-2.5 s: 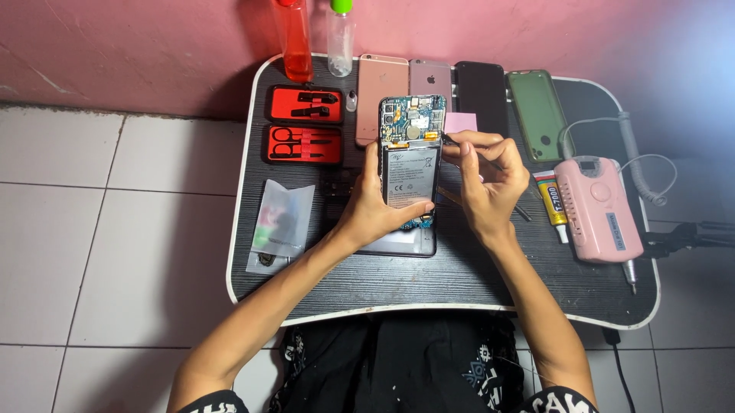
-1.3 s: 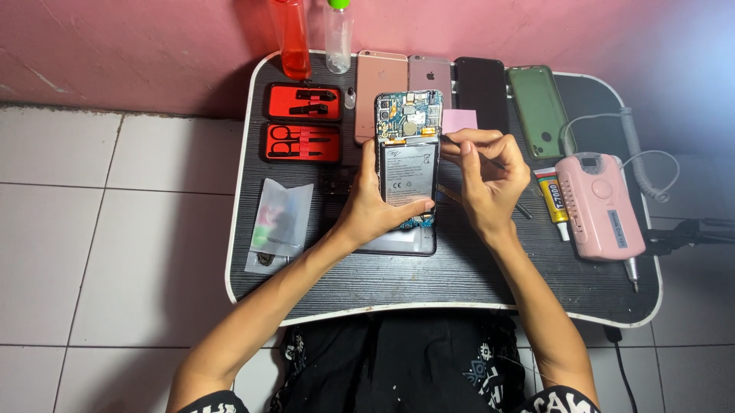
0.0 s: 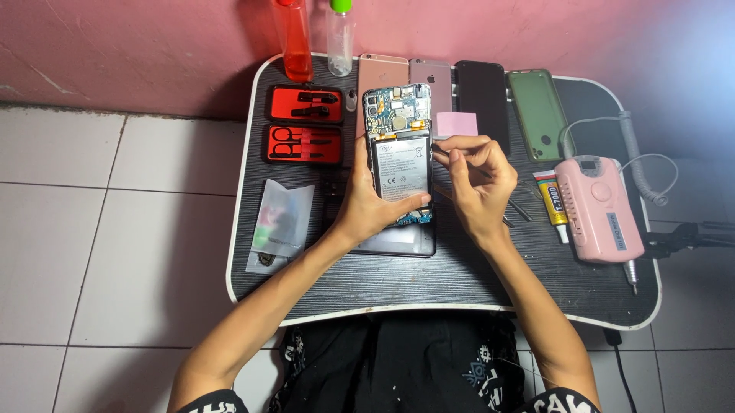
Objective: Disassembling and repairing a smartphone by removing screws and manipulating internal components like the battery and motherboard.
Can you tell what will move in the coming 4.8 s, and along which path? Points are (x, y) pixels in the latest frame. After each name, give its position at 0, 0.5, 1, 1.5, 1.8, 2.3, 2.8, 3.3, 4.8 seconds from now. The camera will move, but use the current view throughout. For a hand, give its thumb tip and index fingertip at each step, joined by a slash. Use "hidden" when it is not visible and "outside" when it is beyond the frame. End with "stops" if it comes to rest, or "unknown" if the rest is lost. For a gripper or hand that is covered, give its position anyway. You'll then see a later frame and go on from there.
opened smartphone with exposed battery and motherboard: (400, 155) (398, 153) (396, 150) (392, 149) (390, 148) (391, 147) (390, 147) (388, 146) (379, 137)
thin black pry tool: (442, 151) (441, 151) (437, 154) (435, 156) (435, 158) (436, 158) (435, 160) (434, 161) (433, 171)
left hand: (429, 198)/(386, 128) (431, 198)/(387, 127) (430, 196)/(384, 126) (427, 195)/(381, 125) (427, 192)/(381, 123) (425, 191)/(380, 124) (426, 192)/(381, 124) (426, 188)/(378, 120) (430, 183)/(373, 117)
right hand: (453, 149)/(460, 173) (450, 152)/(456, 173) (444, 153)/(450, 175) (444, 156)/(450, 176) (443, 158)/(450, 178) (443, 158)/(450, 178) (442, 158)/(449, 179) stops

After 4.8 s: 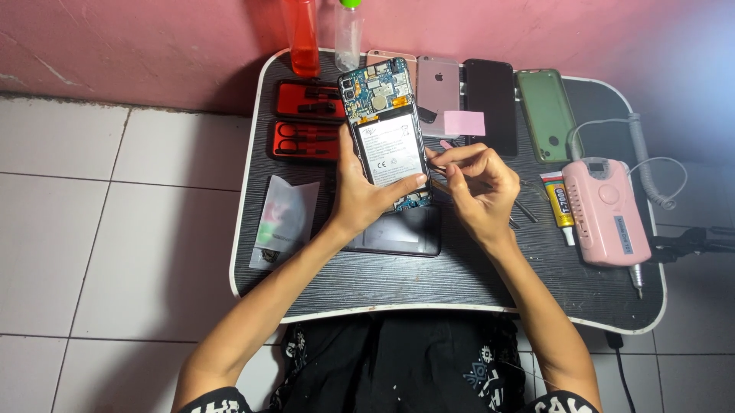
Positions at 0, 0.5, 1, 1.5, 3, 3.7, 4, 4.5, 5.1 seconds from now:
opened smartphone with exposed battery and motherboard: (386, 135) (384, 135) (385, 134) (382, 134) (373, 129) (367, 127) (364, 126) (361, 125) (364, 119)
thin black pry tool: (440, 171) (435, 169) (436, 172) (436, 175) (435, 178) (468, 147) (441, 165) (441, 165) (448, 162)
left hand: (436, 182)/(380, 115) (420, 177)/(367, 114) (424, 178)/(368, 112) (423, 176)/(365, 111) (417, 167)/(355, 106) (414, 156)/(338, 107) (413, 152)/(332, 108) (408, 153)/(334, 107) (414, 173)/(339, 101)
right hand: (445, 161)/(456, 183) (439, 166)/(451, 185) (441, 167)/(454, 188) (440, 168)/(452, 189) (433, 169)/(446, 189) (451, 146)/(436, 141) (412, 178)/(415, 179) (413, 177)/(418, 184) (419, 171)/(423, 176)

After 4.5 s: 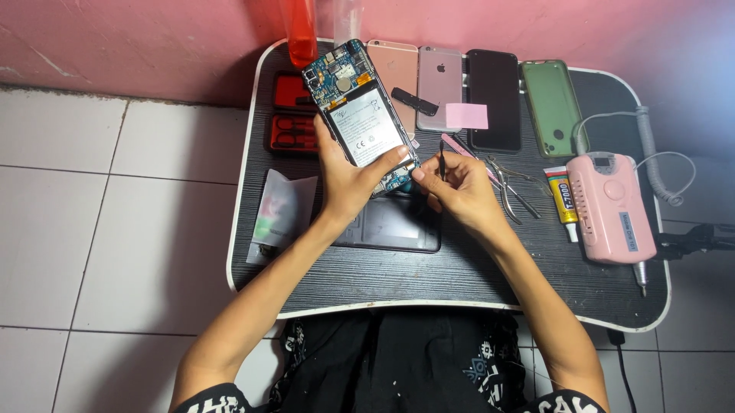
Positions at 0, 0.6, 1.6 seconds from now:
left hand: (409, 147)/(333, 99) (414, 167)/(338, 92) (412, 172)/(346, 87)

